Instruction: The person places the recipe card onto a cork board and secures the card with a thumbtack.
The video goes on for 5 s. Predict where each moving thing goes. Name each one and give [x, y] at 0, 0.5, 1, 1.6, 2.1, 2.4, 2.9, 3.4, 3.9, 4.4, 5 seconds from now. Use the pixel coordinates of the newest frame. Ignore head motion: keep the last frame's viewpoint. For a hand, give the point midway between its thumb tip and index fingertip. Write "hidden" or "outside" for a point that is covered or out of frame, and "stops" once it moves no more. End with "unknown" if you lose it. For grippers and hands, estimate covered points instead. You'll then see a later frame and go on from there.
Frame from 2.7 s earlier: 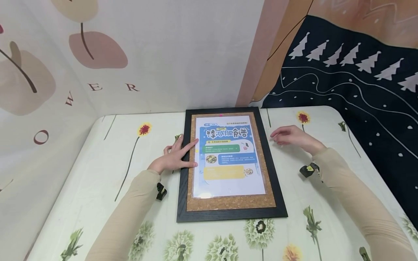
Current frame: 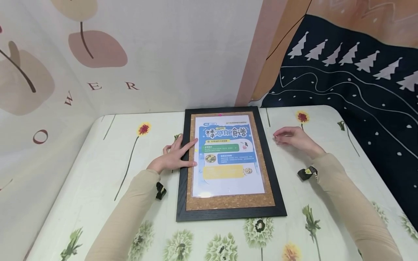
small thumbtack: [274, 138] [267, 138] [261, 141] [257, 144] [255, 146] stops
right hand: [270, 136] [262, 138] [256, 141] [252, 143] [251, 146] stops

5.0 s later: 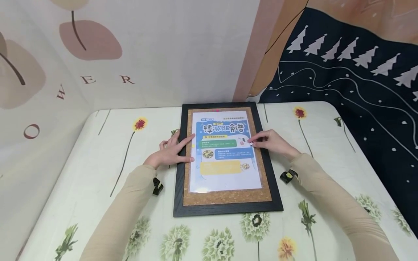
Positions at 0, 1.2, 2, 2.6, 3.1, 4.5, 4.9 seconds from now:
right hand: [246, 143] [247, 145] [247, 144] [248, 143] [253, 140] [270, 140] [270, 141]

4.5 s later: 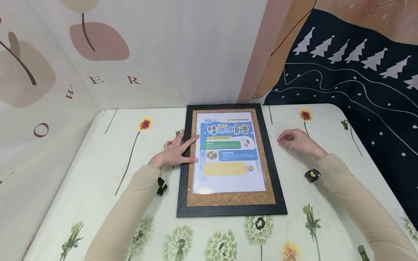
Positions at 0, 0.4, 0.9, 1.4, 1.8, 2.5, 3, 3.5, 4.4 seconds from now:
small thumbtack: [279, 143] [280, 143] [277, 141] [272, 137] [265, 136] [252, 144] [243, 154] [236, 169] [229, 185]
right hand: [275, 142] [275, 144] [273, 142] [268, 137] [261, 136] [247, 145] [238, 155] [231, 169] [224, 187]

